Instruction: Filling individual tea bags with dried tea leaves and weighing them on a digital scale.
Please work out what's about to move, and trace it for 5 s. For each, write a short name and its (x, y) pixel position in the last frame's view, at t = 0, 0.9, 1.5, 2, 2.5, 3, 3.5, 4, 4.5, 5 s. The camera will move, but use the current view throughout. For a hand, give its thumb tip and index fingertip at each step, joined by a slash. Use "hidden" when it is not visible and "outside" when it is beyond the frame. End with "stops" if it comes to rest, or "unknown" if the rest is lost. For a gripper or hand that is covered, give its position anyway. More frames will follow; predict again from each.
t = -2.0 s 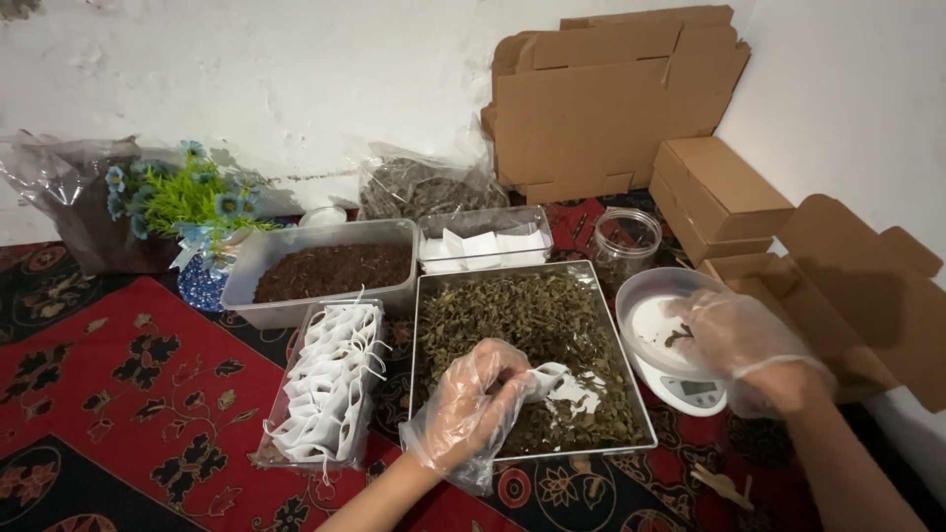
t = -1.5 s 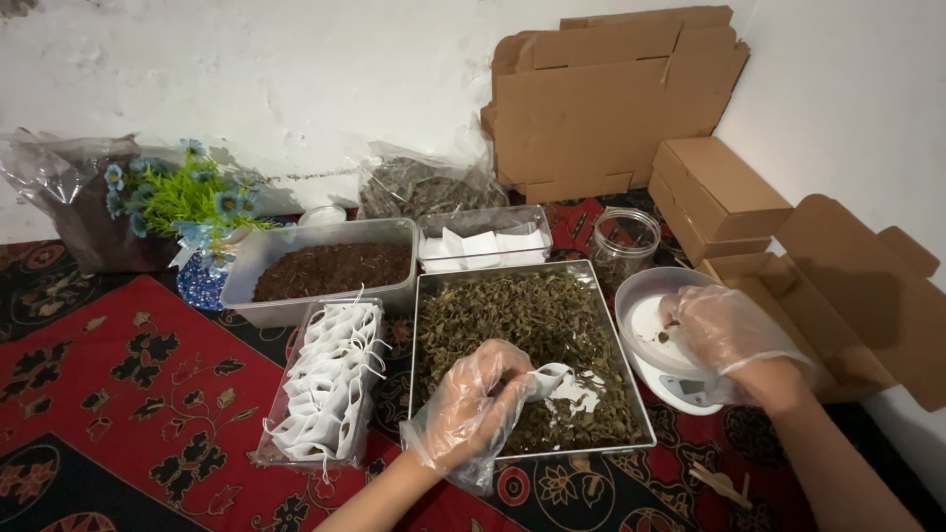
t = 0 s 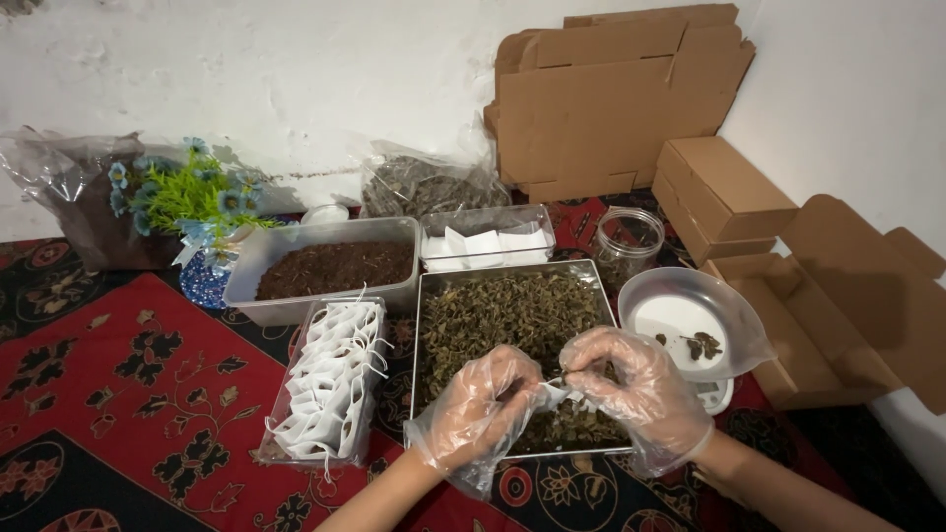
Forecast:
pinch of dried tea leaves: (704, 346) (704, 346) (704, 346) (704, 346) (704, 346) (701, 343) (699, 340) (697, 339) (675, 330) (680, 336)
right hand: (572, 388)/(577, 378) (560, 399)/(553, 387) (567, 394)/(562, 391) (568, 389)/(561, 375) (566, 397)/(565, 397) (681, 313)/(656, 287) (671, 332)/(657, 320) (697, 355)/(687, 321) (682, 331)/(673, 329) (704, 315)/(687, 309)

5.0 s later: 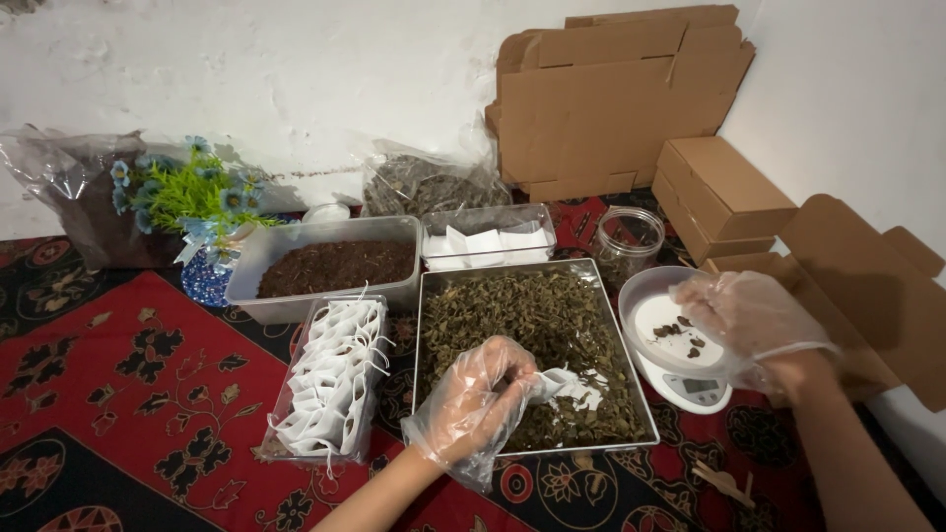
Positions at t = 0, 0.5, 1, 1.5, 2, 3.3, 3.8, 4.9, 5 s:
right hand: (704, 313)/(687, 307) (709, 329)/(683, 314) (682, 339)/(691, 292) (652, 225)/(651, 221) (662, 320)/(646, 296) (618, 359)/(611, 336) (569, 388)/(567, 373) (576, 368)/(566, 361) (583, 364)/(573, 356)

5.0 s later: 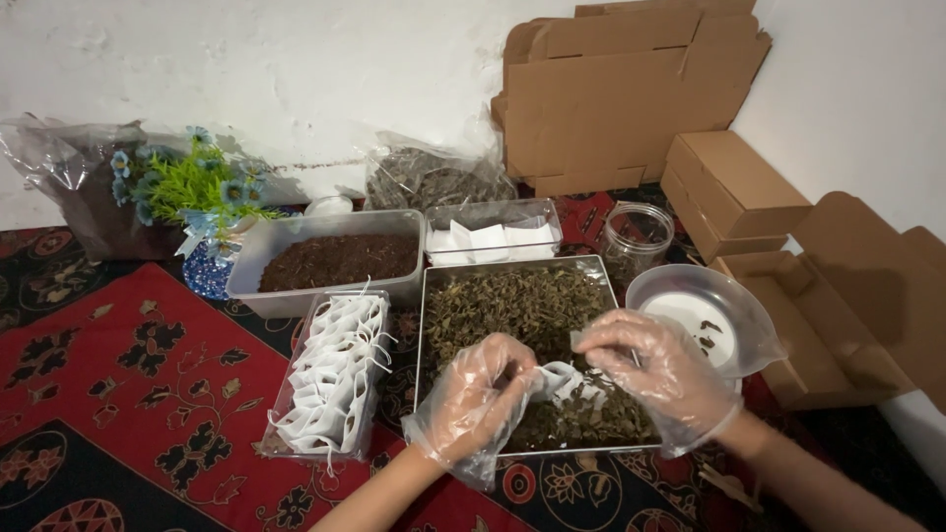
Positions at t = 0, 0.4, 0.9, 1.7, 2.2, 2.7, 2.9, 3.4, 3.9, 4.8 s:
white drawstring tea bag: (551, 381) (544, 370) (548, 369) (549, 370) (560, 389) (560, 400) (559, 400) (558, 399) (554, 395) (546, 398)
pinch of dried tea leaves: (707, 335) (699, 336) (692, 336) (681, 324) (619, 333) (573, 378) (572, 379) (569, 374) (564, 378) hidden
left hand: (532, 373)/(532, 374) (526, 366)/(528, 366) (528, 368)/(529, 367) (526, 370)/(528, 368) (544, 387)/(540, 391) (544, 397)/(541, 395) (544, 394)/(540, 395) (543, 389)/(538, 392) (543, 388)/(542, 388) (540, 386)/(540, 382)
right hand: (590, 363)/(580, 355) (690, 349)/(661, 317) (693, 353)/(668, 321) (690, 315)/(685, 328) (623, 348)/(621, 328) (578, 388)/(578, 376) (578, 391)/(577, 380) (575, 386)/(576, 367) (576, 391)/(573, 378) (562, 404)/(555, 392)

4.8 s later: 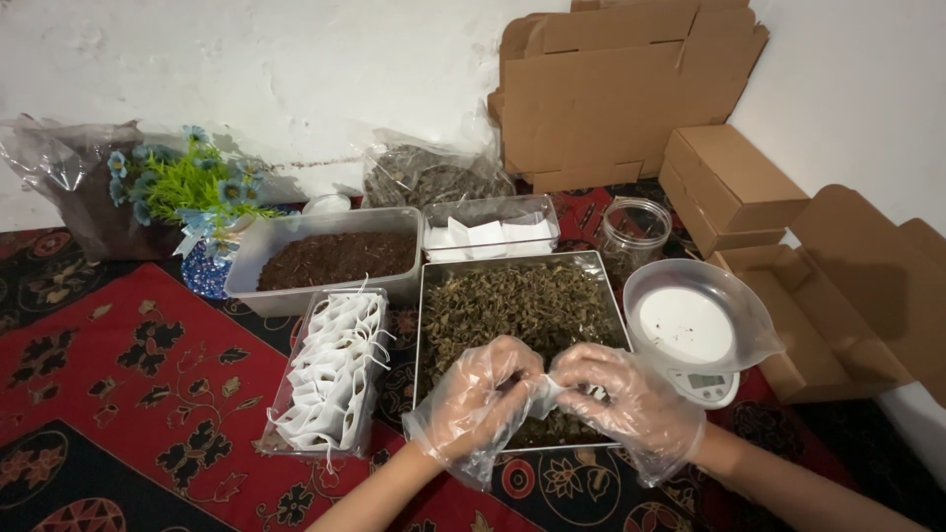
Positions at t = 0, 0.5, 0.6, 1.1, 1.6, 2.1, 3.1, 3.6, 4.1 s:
white drawstring tea bag: (544, 395) (545, 389) (544, 388) (552, 388) (509, 386) (366, 376) hidden hidden hidden
left hand: (537, 382)/(538, 379) (532, 380)/(534, 379) (533, 383)/(537, 382) (525, 381)/(521, 368) (337, 396)/(313, 394) (314, 384)/(295, 395) (313, 390)/(306, 385) (325, 389)/(294, 389) (502, 418)/(477, 353)
right hand: (561, 400)/(554, 388) (567, 392)/(563, 384) (568, 393)/(561, 390) (570, 388)/(581, 383) (533, 372)/(516, 371) (392, 354)/(371, 364) (332, 388)/(354, 409) (420, 360)/(392, 375) (523, 370)/(488, 358)

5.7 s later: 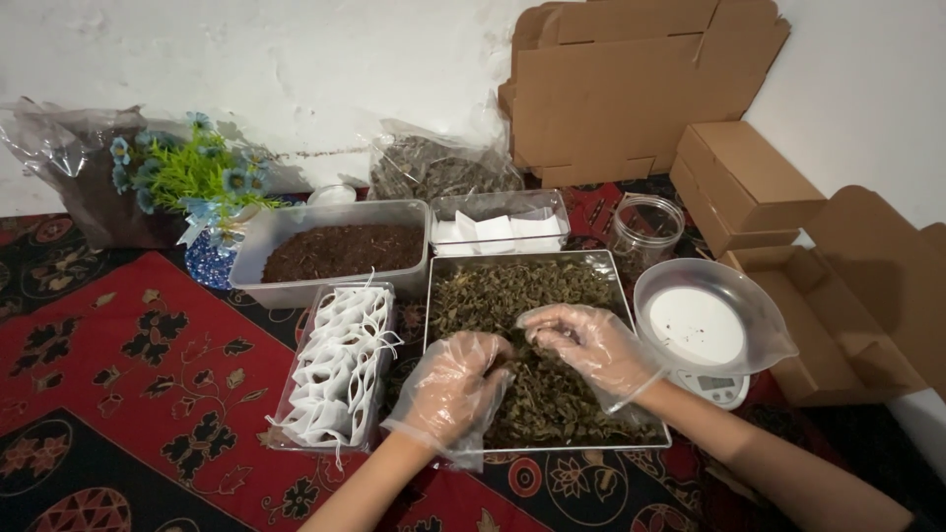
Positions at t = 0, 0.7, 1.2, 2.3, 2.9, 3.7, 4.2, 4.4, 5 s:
pinch of dried tea leaves: hidden hidden hidden hidden (550, 334) (696, 311) (689, 315) stops
left hand: (502, 370)/(507, 350) (503, 370)/(506, 355) (509, 369)/(509, 358) (514, 365)/(519, 344) (517, 370)/(521, 349) (518, 374)/(521, 357) (524, 379)/(523, 354) (545, 444)/(535, 353) (509, 375)/(509, 341)
right hand: (541, 337)/(526, 322) (529, 366)/(516, 343) (532, 361)/(523, 344) (527, 374)/(517, 358) (554, 324)/(544, 316) (702, 299)/(690, 295) (683, 294)/(677, 289) (599, 383)/(572, 342) (570, 348)/(553, 323)

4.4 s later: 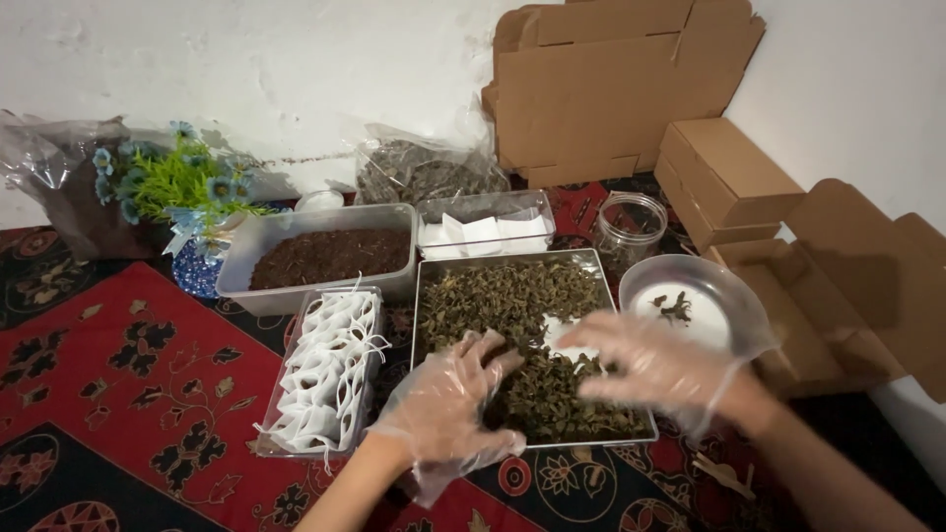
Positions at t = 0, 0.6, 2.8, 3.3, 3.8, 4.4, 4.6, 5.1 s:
left hand: (533, 442)/(523, 352) (498, 375)/(497, 341) (505, 378)/(509, 355) (525, 418)/(526, 417) (519, 427)/(538, 420) (527, 423)/(529, 411) stops
right hand: (585, 380)/(558, 340) (559, 346)/(542, 322) (560, 351)/(544, 341) (589, 379)/(572, 369) (571, 394)/(566, 396) (568, 410)/(552, 387) (567, 407)/(549, 384) (582, 370)/(571, 363)

